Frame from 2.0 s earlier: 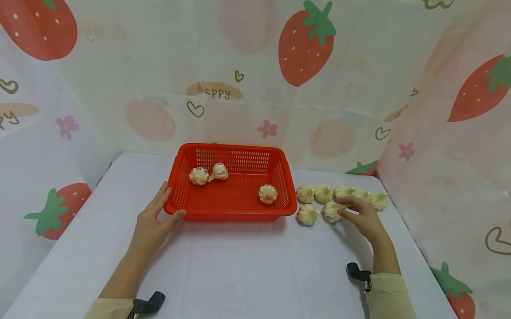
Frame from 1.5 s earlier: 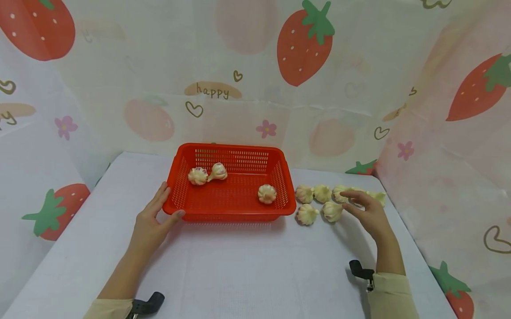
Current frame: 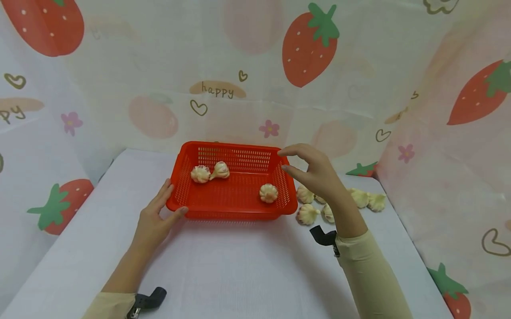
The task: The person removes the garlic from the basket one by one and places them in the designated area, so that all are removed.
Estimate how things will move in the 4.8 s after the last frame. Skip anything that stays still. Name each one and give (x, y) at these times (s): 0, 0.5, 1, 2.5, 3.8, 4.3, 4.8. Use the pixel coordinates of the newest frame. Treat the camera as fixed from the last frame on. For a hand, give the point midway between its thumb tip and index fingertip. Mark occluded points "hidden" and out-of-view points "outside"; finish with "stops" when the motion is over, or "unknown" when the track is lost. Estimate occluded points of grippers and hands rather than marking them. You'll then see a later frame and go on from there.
right hand: (276, 162) (252, 150) (237, 142) (217, 152) (217, 169) (218, 173) (220, 174)

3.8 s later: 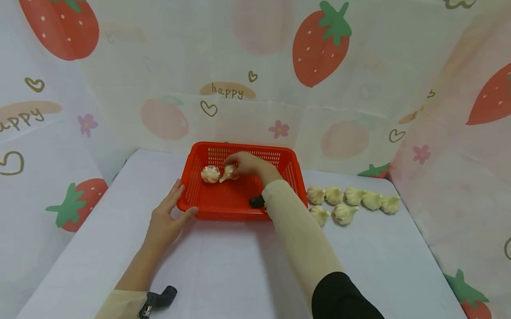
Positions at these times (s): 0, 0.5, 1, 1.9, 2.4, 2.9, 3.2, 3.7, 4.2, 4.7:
white garlic bulb: (231, 172) (232, 174) (233, 174) (233, 162) (237, 152) (247, 149) (253, 148) (265, 155) (286, 165) (305, 178)
right hand: (226, 170) (227, 173) (229, 175) (226, 167) (229, 156) (237, 152) (242, 151) (251, 157) (269, 164) (286, 175)

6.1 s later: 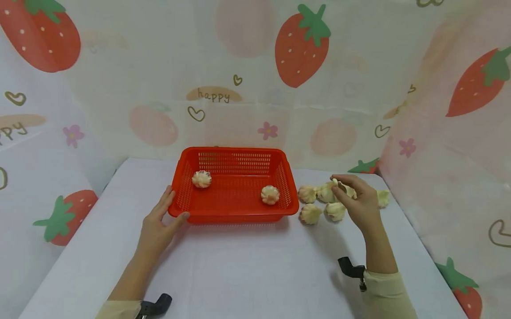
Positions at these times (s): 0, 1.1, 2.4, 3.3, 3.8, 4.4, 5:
white garlic bulb: (343, 190) (357, 195) (354, 212) stops
right hand: (324, 182) (349, 183) (351, 200) (351, 201) (353, 197) (352, 189) (325, 182)

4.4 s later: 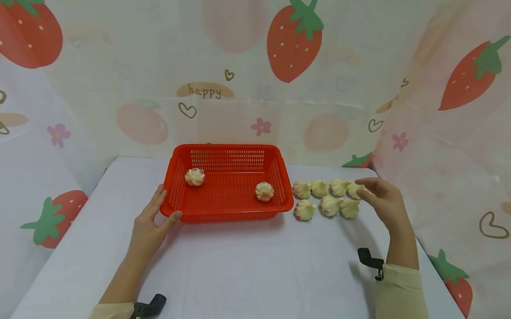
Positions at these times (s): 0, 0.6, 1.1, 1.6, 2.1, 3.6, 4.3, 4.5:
white garlic bulb: (264, 191) (264, 191) (264, 191) (264, 191) (264, 191) (258, 189) (255, 188) (254, 190)
right hand: (346, 185) (319, 179) (287, 173) (266, 179) (261, 184) (254, 184) stops

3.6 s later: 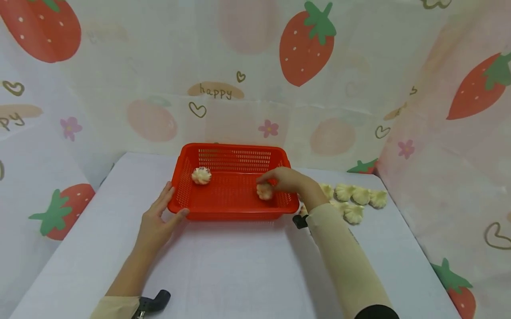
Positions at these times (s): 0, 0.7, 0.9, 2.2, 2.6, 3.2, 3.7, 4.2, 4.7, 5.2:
white garlic bulb: (264, 191) (260, 189) (260, 191) (260, 191) (260, 192) (256, 191) (255, 192) (254, 188) (262, 181) (270, 182)
right hand: (260, 185) (257, 185) (256, 186) (255, 189) (255, 190) (255, 188) (255, 186) (257, 182) (265, 178) (273, 178)

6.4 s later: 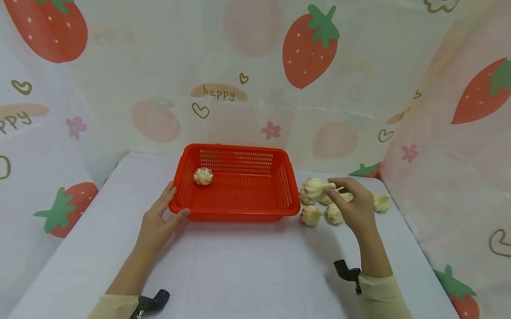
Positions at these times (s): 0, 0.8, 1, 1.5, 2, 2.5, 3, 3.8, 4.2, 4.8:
white garlic bulb: (315, 189) (353, 183) (361, 183) (372, 188) (382, 201) (380, 210) (375, 214) (374, 220) stops
right hand: (319, 185) (356, 181) (363, 181) (374, 185) (381, 198) (381, 206) (375, 208) (373, 209) (374, 211) (376, 213)

